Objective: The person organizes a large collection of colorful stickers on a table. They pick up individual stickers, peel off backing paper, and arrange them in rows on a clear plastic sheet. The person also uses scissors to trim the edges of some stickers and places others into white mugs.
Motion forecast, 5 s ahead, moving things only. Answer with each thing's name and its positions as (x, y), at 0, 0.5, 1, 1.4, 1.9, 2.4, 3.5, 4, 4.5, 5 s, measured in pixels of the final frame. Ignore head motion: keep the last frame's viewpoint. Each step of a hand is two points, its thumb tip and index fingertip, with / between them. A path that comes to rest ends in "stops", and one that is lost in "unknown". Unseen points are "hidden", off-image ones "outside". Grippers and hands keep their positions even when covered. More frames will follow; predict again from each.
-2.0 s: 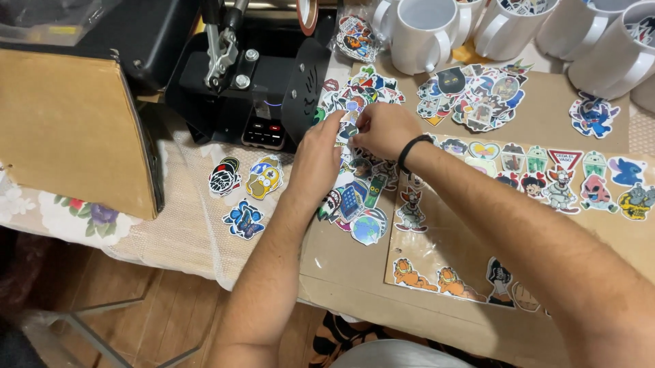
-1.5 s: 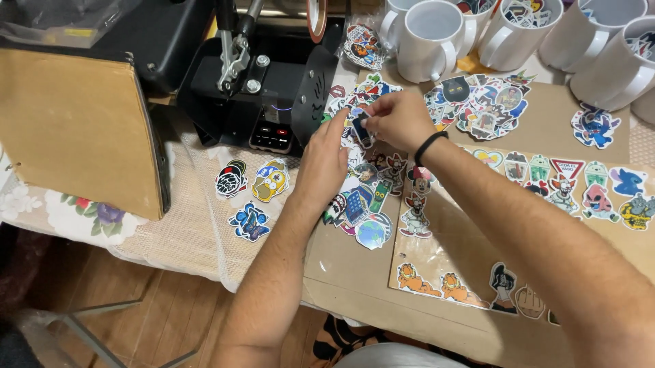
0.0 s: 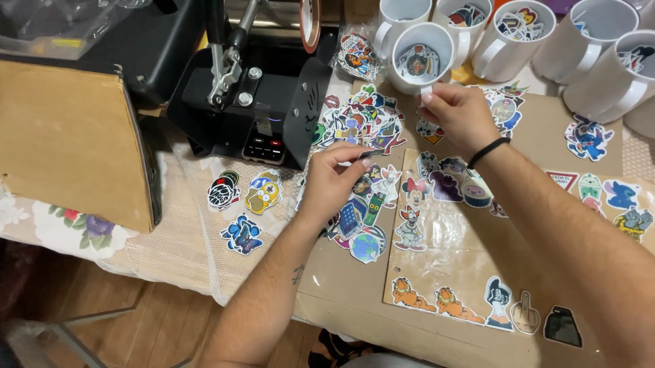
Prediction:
black phone-shaped sticker: (372, 153) (371, 152) (372, 146) (464, 118) (550, 119) hidden (542, 85) (543, 74) outside outside
left hand: (371, 160)/(372, 147) (368, 160)/(371, 145) (374, 158)/(368, 137) (459, 131)/(459, 114) (384, 38)/(378, 37) (381, 43)/(376, 40) (378, 57)/(375, 45) (382, 58)/(378, 48) (376, 49)/(374, 43) (607, 92)/(587, 94)
right hand: (422, 93)/(420, 90) (417, 111)/(418, 108) (459, 64)/(467, 61) (460, 121)/(458, 106) (553, 126)/(555, 111) (557, 80)/(561, 80) (550, 82)/(554, 77) (555, 69)/(551, 69) outside outside

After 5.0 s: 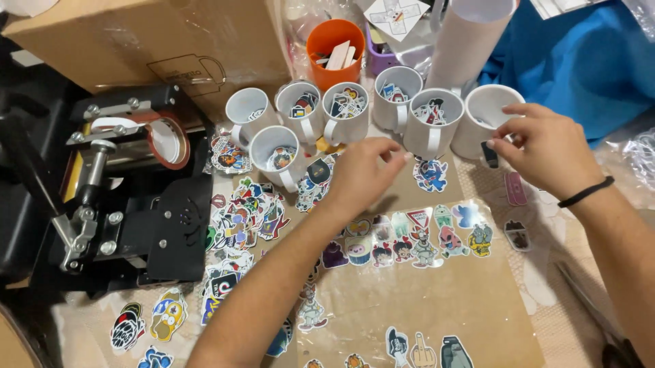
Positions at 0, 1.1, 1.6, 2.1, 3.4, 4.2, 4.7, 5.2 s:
black phone-shaped sticker: (489, 154) (486, 156) (507, 103) hidden hidden hidden hidden hidden
green lighter sticker: (278, 295) (278, 295) (278, 295) (278, 295) (438, 262) (480, 341) stops
long black Pac-Man sticker: hidden hidden hidden hidden hidden (231, 287) (319, 308) (385, 337)
left hand: (407, 153)/(401, 151) (438, 158)/(428, 147) (324, 212)/(327, 200) (249, 250)/(252, 238) (217, 302)/(222, 293) (223, 284)/(224, 283) (317, 330)/(308, 293) (386, 355)/(372, 312)
right hand: (495, 142)/(500, 145) (492, 146)/(496, 144) (513, 84)/(518, 81) (436, 143)/(436, 133) (462, 254)/(446, 245) (481, 334)/(466, 301) (473, 326)/(468, 296) (388, 339)/(389, 332)

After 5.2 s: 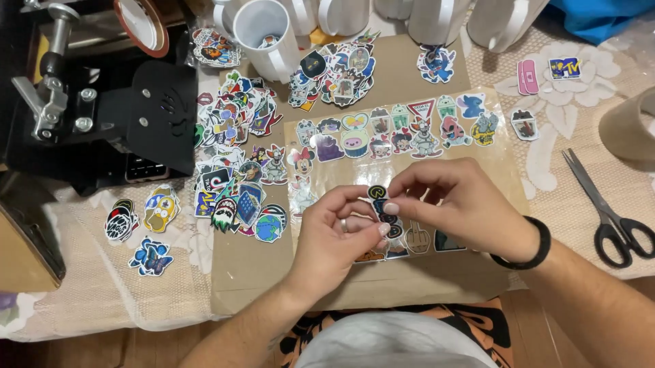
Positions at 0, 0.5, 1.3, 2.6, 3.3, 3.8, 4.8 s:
long black Pac-Man sticker: (385, 211) (516, 225) (509, 236) (341, 174) (321, 171) stops
blue calculator sticker: (249, 204) (249, 204) (249, 204) (249, 204) (249, 204) (248, 203) (300, 174)
left hand: (385, 228)/(371, 193) (345, 219)/(347, 203) (293, 213)/(293, 200) (235, 218)/(240, 214) (206, 217)/(205, 211) (248, 238)/(210, 195) (287, 154)/(291, 134)
right hand: (388, 207)/(389, 203) (530, 222)/(523, 220) (513, 231)/(526, 233) (337, 169)/(333, 148) (322, 172)/(317, 163) (252, 223)/(243, 189) (300, 163)/(294, 132)

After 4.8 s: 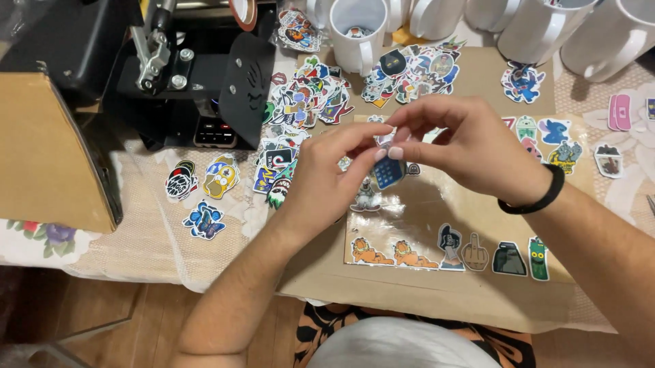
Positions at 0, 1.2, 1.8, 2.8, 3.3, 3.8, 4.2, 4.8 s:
blue calculator sticker: (388, 169) (442, 187) (432, 187) stops
left hand: (382, 146)/(393, 127) (331, 113)/(334, 111) (333, 114)/(336, 111) (323, 108)/(324, 105) stops
right hand: (388, 158)/(386, 126) (454, 184)/(470, 171) (442, 186)/(461, 171) (437, 208)/(436, 193) (439, 207)/(437, 192) (434, 197)/(445, 173) (432, 199)/(449, 182) (431, 199)/(445, 171)

